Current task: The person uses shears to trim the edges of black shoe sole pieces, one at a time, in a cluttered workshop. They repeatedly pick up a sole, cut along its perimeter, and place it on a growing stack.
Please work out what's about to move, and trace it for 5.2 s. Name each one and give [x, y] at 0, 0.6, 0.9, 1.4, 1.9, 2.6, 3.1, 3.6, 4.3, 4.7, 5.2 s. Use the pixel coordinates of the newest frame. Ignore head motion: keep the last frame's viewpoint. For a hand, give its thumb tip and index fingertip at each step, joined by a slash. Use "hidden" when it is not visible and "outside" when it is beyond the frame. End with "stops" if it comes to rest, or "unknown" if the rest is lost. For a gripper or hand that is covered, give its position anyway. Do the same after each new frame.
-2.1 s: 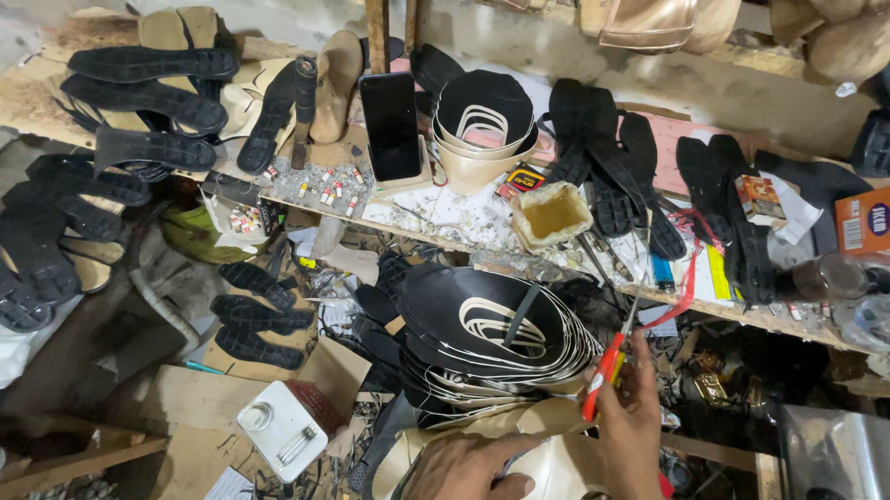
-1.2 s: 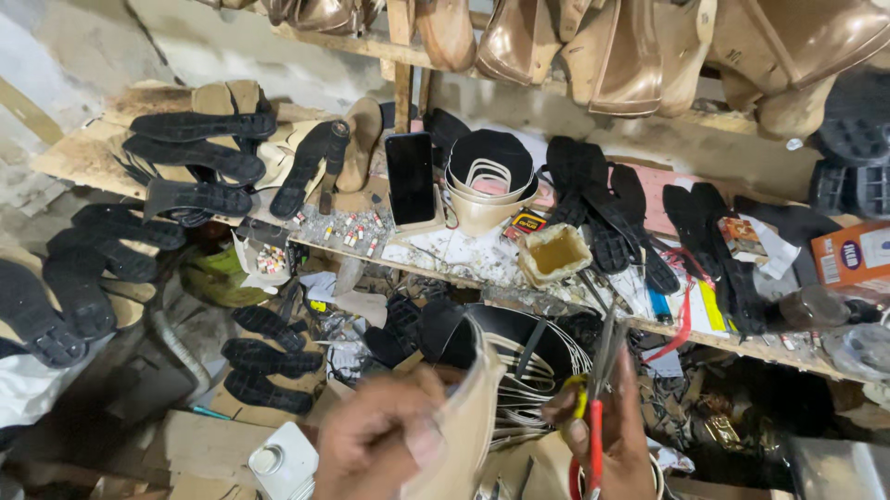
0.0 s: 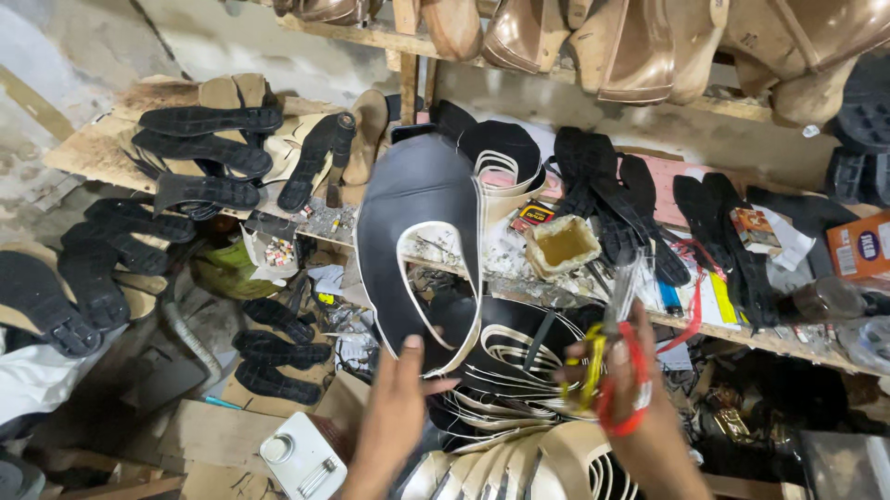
shears with red and yellow handles: [616, 347] [553, 345] [533, 400] [521, 405] [540, 450] [534, 413] [534, 396] [523, 397] [524, 427] [521, 403] [522, 397]
beige shoe upper with black lining: [420, 250] [414, 406] [456, 374] [467, 375] [469, 373] [483, 381] [455, 383] [402, 330] [494, 296] [403, 312] [397, 301]
left hand: [411, 347]/[415, 331] [491, 382]/[494, 344] [459, 324]/[447, 273] [471, 321]/[463, 273] [461, 317]/[447, 267] [481, 342]/[473, 284] [487, 359]/[481, 301] [475, 338]/[472, 300] [470, 346]/[467, 304] [471, 351]/[463, 306] [480, 376]/[470, 316]
right hand: [619, 344]/[631, 304] [531, 376]/[572, 298] [530, 427]/[537, 354] [528, 428]/[512, 372] [533, 411]/[510, 369] [527, 358]/[487, 374] [532, 406]/[537, 345] [504, 426]/[527, 345] [499, 420]/[520, 359] [499, 422]/[519, 364] [496, 415]/[514, 347]

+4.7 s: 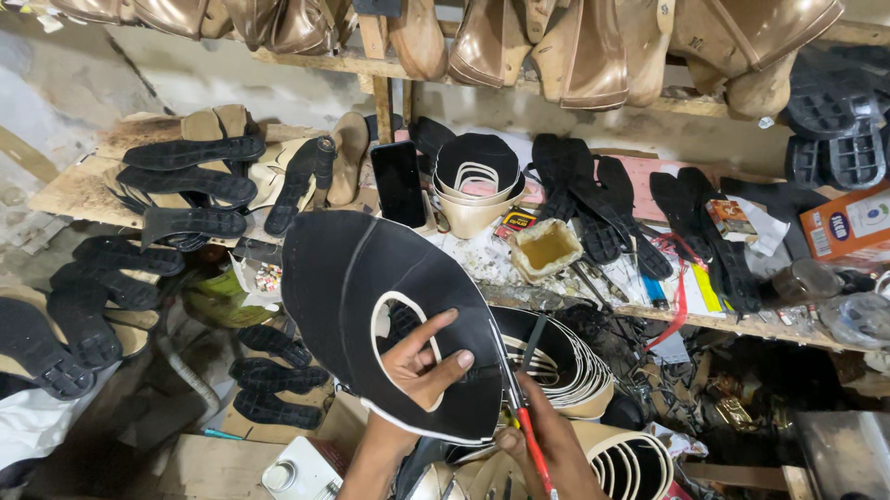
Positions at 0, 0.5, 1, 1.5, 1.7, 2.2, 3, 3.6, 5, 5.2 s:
shears with red and yellow handles: [519, 408] [520, 403] [535, 403] [563, 375] [599, 382] [613, 383] [755, 417] [707, 384] [533, 407] [552, 402]
beige shoe upper with black lining: [394, 326] [386, 317] [427, 325] [456, 345] [507, 330] [550, 318] [470, 149] [479, 156] stops
left hand: [464, 361]/[454, 317] [475, 385]/[462, 326] [490, 424]/[493, 357] [505, 444]/[511, 384] [473, 377]/[491, 369] [541, 432]/[470, 323] [475, 181]/[446, 161] [485, 394]/[473, 380] [530, 362]/[552, 383] [539, 357]/[560, 369]
right hand: [498, 430]/[515, 370] [494, 423]/[509, 353] [524, 424]/[530, 351] [547, 385]/[578, 329] [562, 374]/[630, 330] [574, 387]/[646, 343] [704, 419]/[849, 392] [689, 415]/[842, 379] [732, 393]/[882, 366] [579, 454]/[655, 365]

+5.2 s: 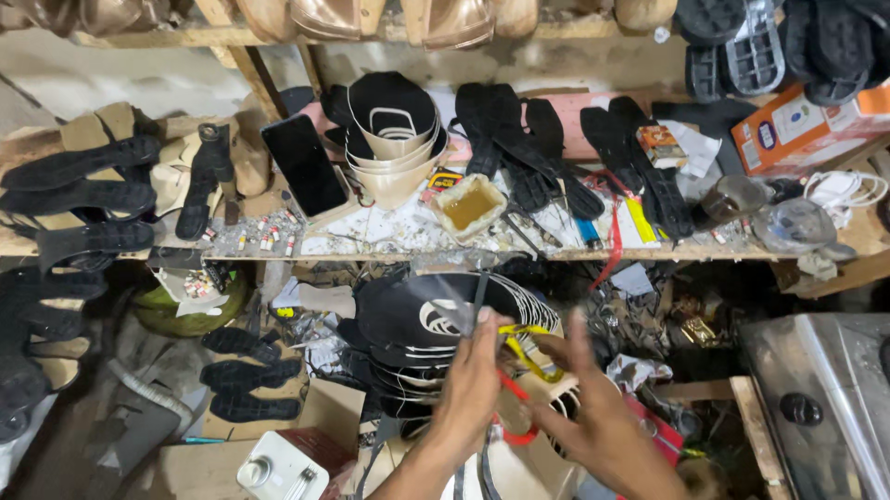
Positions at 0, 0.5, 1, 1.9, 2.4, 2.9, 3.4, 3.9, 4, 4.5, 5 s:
shears with red and yellow handles: [503, 358] [633, 341] [728, 347] [527, 366] [503, 384] [514, 377] [515, 375] [523, 380] [522, 380] [506, 391] [510, 383]
beige shoe upper with black lining: [542, 444] [545, 433] [554, 393] [434, 372] [437, 366] [456, 363] [447, 371] [471, 361] [461, 359] [401, 326] [393, 330]
left hand: [482, 317]/[511, 325] outside/[562, 444] [517, 410]/[509, 398] [421, 323]/[410, 289] [426, 309]/[414, 270] [440, 320]/[427, 277] [455, 337]/[448, 287] [454, 338]/[451, 299] [452, 341]/[447, 298] [455, 345]/[446, 300] [458, 358]/[455, 311]
right hand: [532, 404]/[593, 307] [611, 359]/[693, 299] [667, 364]/[782, 324] [517, 395]/[536, 315] [497, 396]/[501, 337] [504, 334]/[482, 323] [502, 389]/[508, 327] [509, 341]/[488, 330] [507, 396]/[511, 342] [492, 405]/[508, 327] [497, 404]/[511, 333]

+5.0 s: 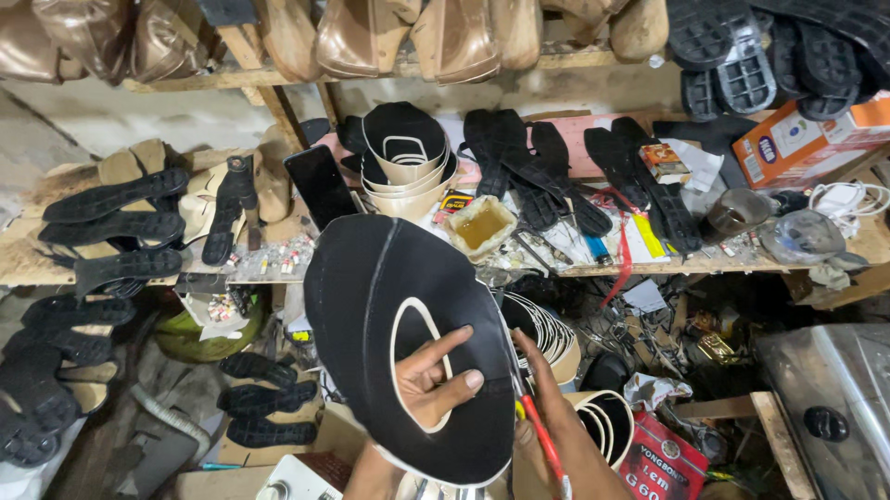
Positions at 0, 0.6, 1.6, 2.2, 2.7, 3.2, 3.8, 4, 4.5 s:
shears with red and yellow handles: [526, 400] [537, 394] [628, 348] [534, 360] [572, 321] [543, 318] [617, 366] [708, 367] [642, 369]
beige shoe upper with black lining: [410, 347] [408, 321] [441, 218] [411, 144] stops
beige shoe upper with black lining: [595, 431] [595, 431] [595, 431] [595, 431] [595, 431] [595, 431] [595, 431] [585, 446] [566, 429]
left hand: [474, 375]/[469, 329] [492, 400]/[497, 348] [372, 276]/[413, 264] [528, 326]/[542, 323] [574, 303]/[570, 290] [520, 290]/[527, 281] [595, 344]/[587, 319] [572, 429]/[579, 374] [523, 381]/[536, 350]
right hand: [514, 422]/[525, 350] [535, 410]/[541, 338] [610, 375]/[675, 308] [588, 379]/[614, 320] [576, 384]/[623, 305] [572, 355]/[624, 297] [613, 399]/[679, 335] [644, 386]/[742, 346] [628, 389]/[719, 333]

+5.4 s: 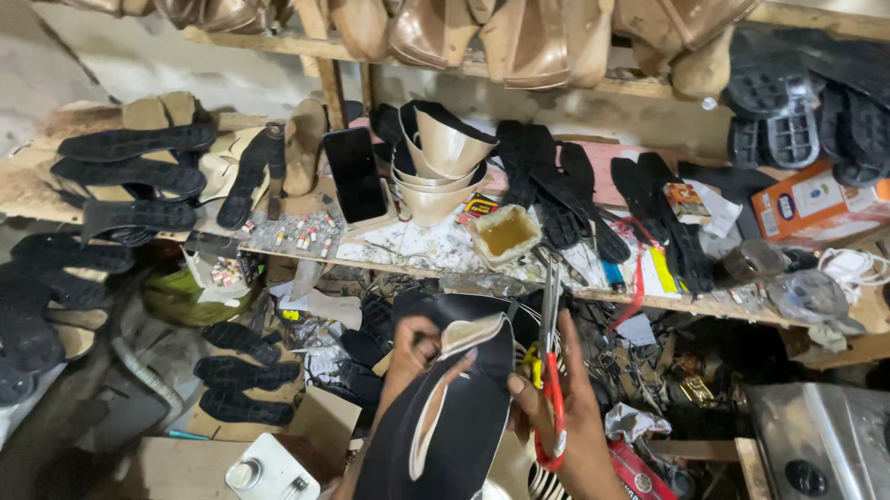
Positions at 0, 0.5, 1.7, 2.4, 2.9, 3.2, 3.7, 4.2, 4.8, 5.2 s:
shears with red and yellow handles: [548, 361] [506, 402] [509, 401] [522, 400] [520, 404] [514, 406] [512, 404] [518, 408] [545, 411] [568, 398]
beige shoe upper with black lining: [445, 410] [422, 379] [441, 380] [423, 384] [428, 363] [414, 342] [401, 337] [404, 299] [455, 305] [490, 314]
left hand: [470, 343]/[447, 330] [431, 320]/[419, 277] [461, 342]/[446, 290] [468, 352]/[465, 311] [465, 345]/[448, 300] [461, 346]/[450, 300] [463, 359]/[455, 310] [472, 360]/[470, 318] [513, 385]/[511, 336] [533, 402]/[532, 347]
right hand: [516, 384]/[569, 318] [502, 424]/[509, 359] [498, 419]/[502, 363] [517, 424]/[523, 352] [513, 426]/[517, 356] [493, 425]/[516, 351] [499, 424]/[522, 358] [506, 422]/[522, 354] [533, 422]/[550, 362] [574, 428]/[575, 357]

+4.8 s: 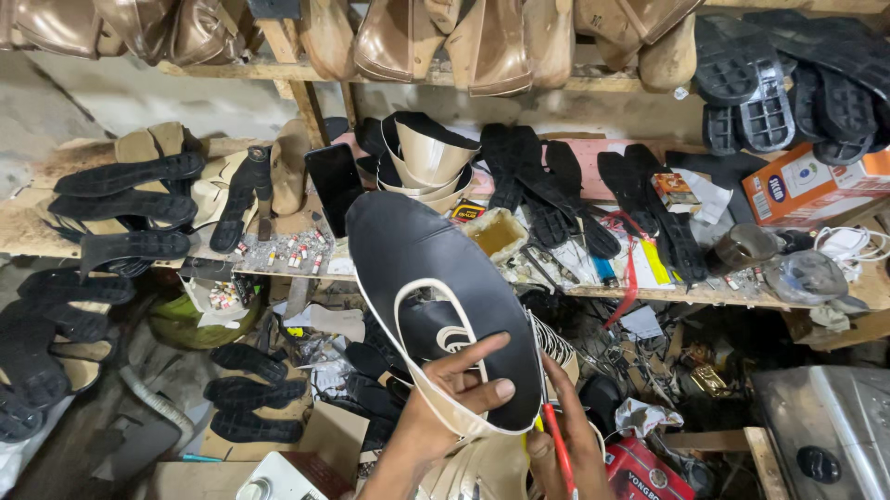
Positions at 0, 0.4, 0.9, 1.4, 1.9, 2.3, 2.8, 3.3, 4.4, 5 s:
shears with red and yellow handles: [548, 412] [568, 398] [633, 365] [670, 399] [604, 352] [539, 357] [512, 337] [553, 349] [617, 368] [594, 328]
beige shoe upper with black lining: [445, 312] [481, 318] [548, 332] [569, 286] [516, 158] stops
beige shoe upper with black lining: hidden hidden [538, 468] [538, 468] [538, 468] [538, 468] [538, 468] [538, 468] [539, 480] [466, 357]
left hand: [510, 388]/[507, 339] [531, 404]/[529, 349] [477, 380]/[506, 373] [534, 326]/[540, 295] [562, 262]/[551, 242] [537, 328]/[548, 324] [493, 309]/[500, 301] [522, 344]/[515, 317] [512, 442]/[521, 426] [424, 316]/[403, 274]
right hand: [535, 424]/[551, 362] [574, 428]/[573, 355] [593, 379]/[644, 322] [649, 392]/[665, 364] [588, 380]/[647, 334] [587, 376]/[626, 332] [701, 341]/[811, 318] [554, 376]/[616, 301] [609, 390]/[643, 343] [578, 352]/[622, 299]

